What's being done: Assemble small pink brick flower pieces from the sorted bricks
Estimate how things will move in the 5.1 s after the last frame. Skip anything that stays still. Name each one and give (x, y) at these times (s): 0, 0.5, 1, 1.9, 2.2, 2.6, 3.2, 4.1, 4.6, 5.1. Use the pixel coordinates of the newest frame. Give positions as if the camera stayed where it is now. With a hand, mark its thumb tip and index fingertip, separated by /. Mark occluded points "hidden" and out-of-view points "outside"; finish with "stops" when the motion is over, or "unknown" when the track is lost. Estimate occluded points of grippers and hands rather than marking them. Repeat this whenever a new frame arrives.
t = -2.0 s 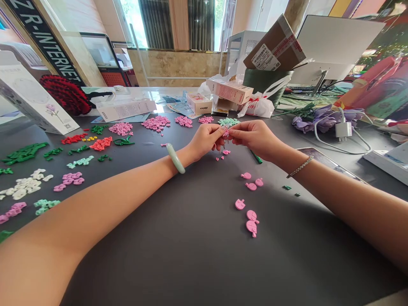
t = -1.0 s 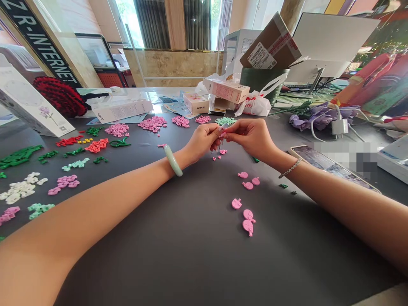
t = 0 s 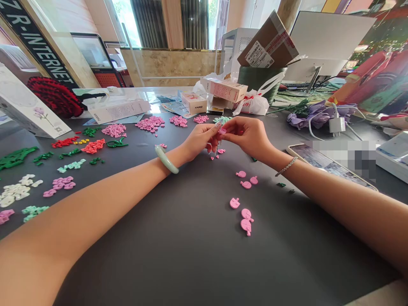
small pink brick flower assembly: (221, 131) (223, 133) (223, 132) (225, 132) (224, 134) (225, 134) (223, 133) (212, 122) (216, 125) (219, 129)
tiny pink connector brick: (217, 156) (217, 156) (217, 156) (217, 156) (217, 156) (217, 156) (217, 156) (220, 151) (228, 132) (223, 130)
left hand: (225, 121)/(219, 140) (230, 128)/(216, 143) (230, 127)/(215, 143) (231, 127)/(215, 144) (230, 128)/(214, 144) (232, 130)/(215, 146) (230, 126)/(216, 143) (220, 116)/(214, 135) (222, 120)/(215, 136) (227, 125)/(217, 140)
right hand: (215, 137)/(222, 133) (219, 137)/(228, 137) (218, 137)/(228, 137) (216, 138)/(228, 138) (215, 139)/(226, 137) (218, 142)/(226, 138) (217, 140)/(221, 135) (222, 150)/(222, 151) (224, 135)/(229, 132) (221, 133)/(224, 128)

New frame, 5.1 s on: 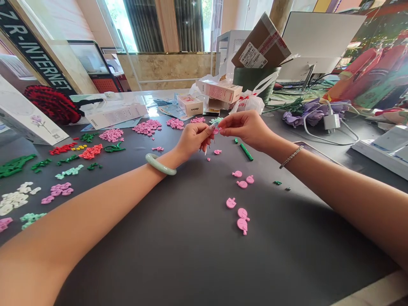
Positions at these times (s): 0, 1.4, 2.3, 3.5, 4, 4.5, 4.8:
right hand: (215, 134)/(219, 129) (213, 139)/(217, 137) (214, 141)/(221, 138) (213, 139)/(216, 136) (211, 138)/(217, 137) (210, 136)/(217, 137) (211, 134)/(216, 133)

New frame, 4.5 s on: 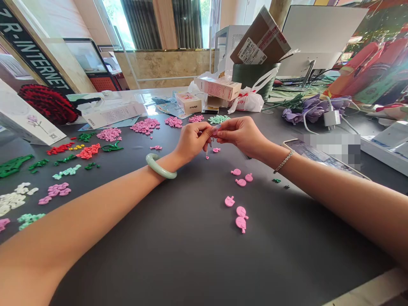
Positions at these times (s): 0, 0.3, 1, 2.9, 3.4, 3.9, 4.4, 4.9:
tiny pink brick: hidden hidden hidden (156, 132) (221, 122) (219, 126) (222, 128) (220, 131)
left hand: (224, 127)/(210, 142) (220, 124)/(209, 139) (218, 123)/(209, 141) (219, 133)/(215, 140) (212, 126)/(208, 139) (221, 127)/(215, 134) (222, 132)/(220, 123) (223, 136)/(224, 126)
right hand: (208, 135)/(215, 135) (208, 132)/(214, 131) (212, 134)/(215, 133) (161, 137)/(166, 135) (218, 127)/(223, 122) (216, 133)/(219, 126) (216, 134)/(222, 128) (215, 136)/(225, 128)

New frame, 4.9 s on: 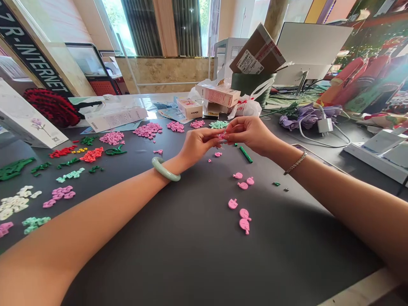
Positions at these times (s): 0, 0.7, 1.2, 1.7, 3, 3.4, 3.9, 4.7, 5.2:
left hand: (226, 141)/(227, 132) (227, 142)/(226, 135) (226, 141)/(226, 134) (224, 142)/(227, 135) (230, 144)/(218, 145) (227, 146)/(218, 151) (229, 145)/(218, 149) (226, 146)/(214, 154) (227, 146)/(217, 153)
right hand: (219, 141)/(228, 134) (217, 142)/(231, 134) (217, 144)/(235, 134) (219, 144)/(238, 135) (217, 140)/(223, 139) (217, 143)/(222, 142) stops

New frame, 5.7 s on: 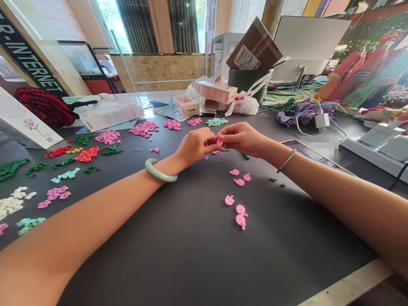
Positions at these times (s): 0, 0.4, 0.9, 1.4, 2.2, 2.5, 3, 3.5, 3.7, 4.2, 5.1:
left hand: (227, 147)/(212, 148) (227, 147)/(212, 151) (227, 149)/(214, 152) (226, 147)/(217, 151) (228, 145)/(213, 146) (225, 141)/(213, 145) (222, 139)/(215, 144) stops

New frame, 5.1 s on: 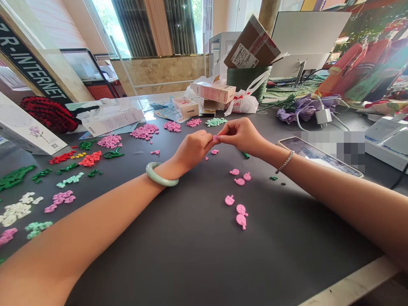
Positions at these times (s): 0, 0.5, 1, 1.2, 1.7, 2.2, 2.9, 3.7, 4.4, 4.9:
small pink brick flower assembly: (215, 138) (224, 147) hidden hidden hidden hidden (223, 154) stops
tiny pink stud brick: (207, 158) (207, 158) (207, 158) (206, 159) (208, 156) (212, 155) (216, 142) hidden hidden hidden
small pink clip brick: (215, 151) (215, 151) (215, 151) (215, 151) (215, 151) (215, 151) (215, 151) (213, 139) (214, 128) (213, 131)
left hand: (219, 140)/(208, 148) (219, 134)/(204, 144) (211, 125)/(201, 141) (208, 125)/(201, 140) (207, 126)/(200, 141) (207, 125)/(200, 141) (207, 126)/(201, 141) (209, 123)/(204, 142) (212, 122)/(208, 141) (218, 127)/(210, 145)
right hand: (213, 141)/(221, 142) (225, 149)/(229, 149) (214, 155)/(208, 156) (208, 158)/(204, 162) (210, 156)/(210, 160) (214, 158)/(213, 161) (222, 150)/(217, 149) (212, 142)/(214, 143) (211, 130)/(211, 130) (212, 134)/(218, 130)

